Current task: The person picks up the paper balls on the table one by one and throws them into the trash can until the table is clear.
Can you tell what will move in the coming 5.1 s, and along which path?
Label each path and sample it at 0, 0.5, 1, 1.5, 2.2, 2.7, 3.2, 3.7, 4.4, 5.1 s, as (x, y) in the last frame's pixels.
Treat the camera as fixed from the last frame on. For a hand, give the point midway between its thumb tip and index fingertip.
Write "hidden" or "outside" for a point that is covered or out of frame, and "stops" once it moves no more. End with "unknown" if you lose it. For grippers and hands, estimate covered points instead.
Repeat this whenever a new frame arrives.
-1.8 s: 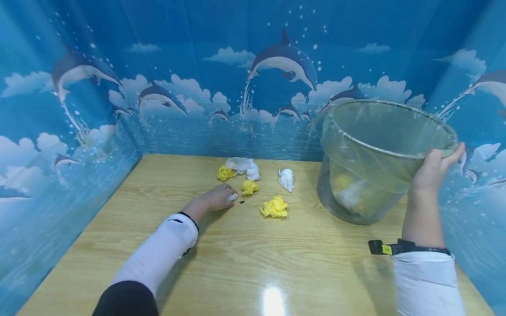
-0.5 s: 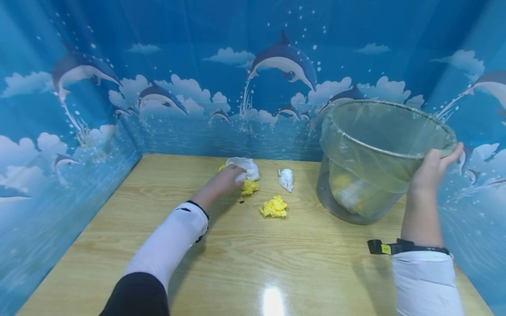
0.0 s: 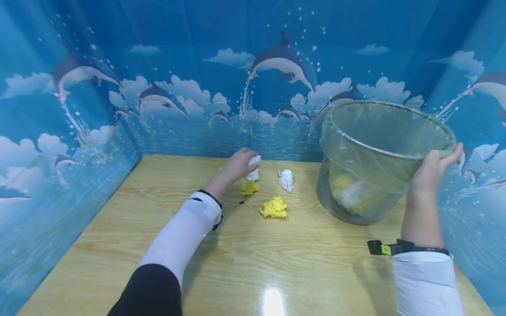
small white paper ball: (254, 161) (275, 145) (293, 136) (320, 122) (366, 117) (372, 119) (372, 119) (373, 120) hidden hidden
left hand: (259, 161) (281, 145) (300, 134) (327, 120) (375, 115) (381, 117) (381, 118) (382, 119) (378, 117) (355, 111)

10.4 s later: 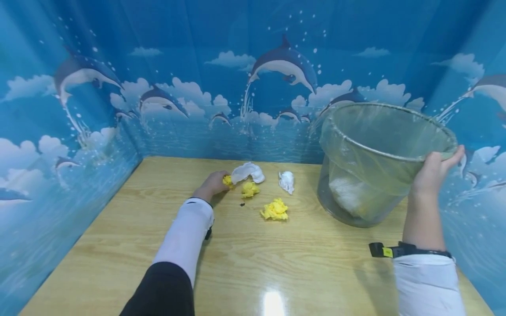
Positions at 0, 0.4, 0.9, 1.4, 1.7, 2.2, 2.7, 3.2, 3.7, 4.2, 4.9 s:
yellow paper ball: (228, 181) (225, 177) (223, 170) (228, 160) (240, 154) (257, 143) (280, 131) (310, 117) (342, 112) (359, 115) (363, 123)
left hand: (228, 182) (224, 177) (221, 170) (229, 161) (241, 154) (259, 142) (283, 129) (314, 115) (347, 110) (365, 113) (369, 118)

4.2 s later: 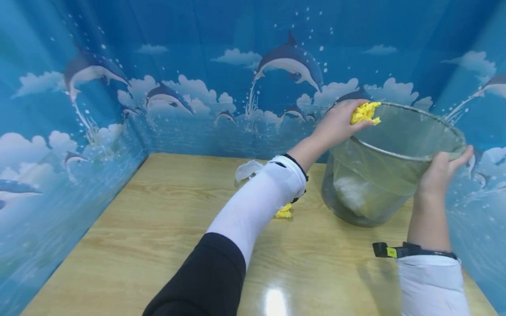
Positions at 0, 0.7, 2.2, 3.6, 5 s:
left hand: (371, 112) (375, 117) (314, 119) (261, 153) (262, 170)

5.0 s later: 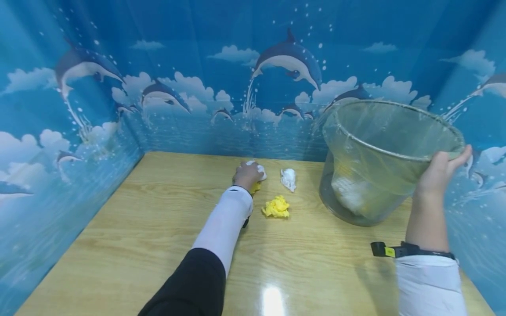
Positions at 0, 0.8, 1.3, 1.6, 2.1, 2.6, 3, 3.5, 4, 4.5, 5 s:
crumpled white paper ball: (260, 171) (254, 166) (255, 163) (253, 161) (254, 152) (258, 147) (263, 143) (276, 134) (290, 114) (315, 99) (352, 98)
left hand: (260, 169) (255, 173) (253, 165) (252, 160) (256, 152) (258, 145) (265, 141) (278, 131) (291, 110) (317, 94) (355, 94)

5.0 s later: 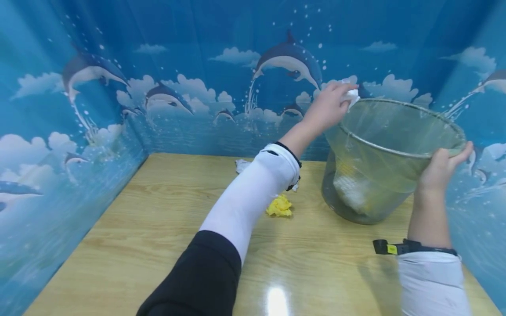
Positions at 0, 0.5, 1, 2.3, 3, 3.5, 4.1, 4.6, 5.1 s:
crumpled white paper ball: (351, 97) (378, 116) (376, 125) hidden hidden hidden hidden hidden hidden
left hand: (354, 93) (383, 115) (380, 123) (346, 108) unknown

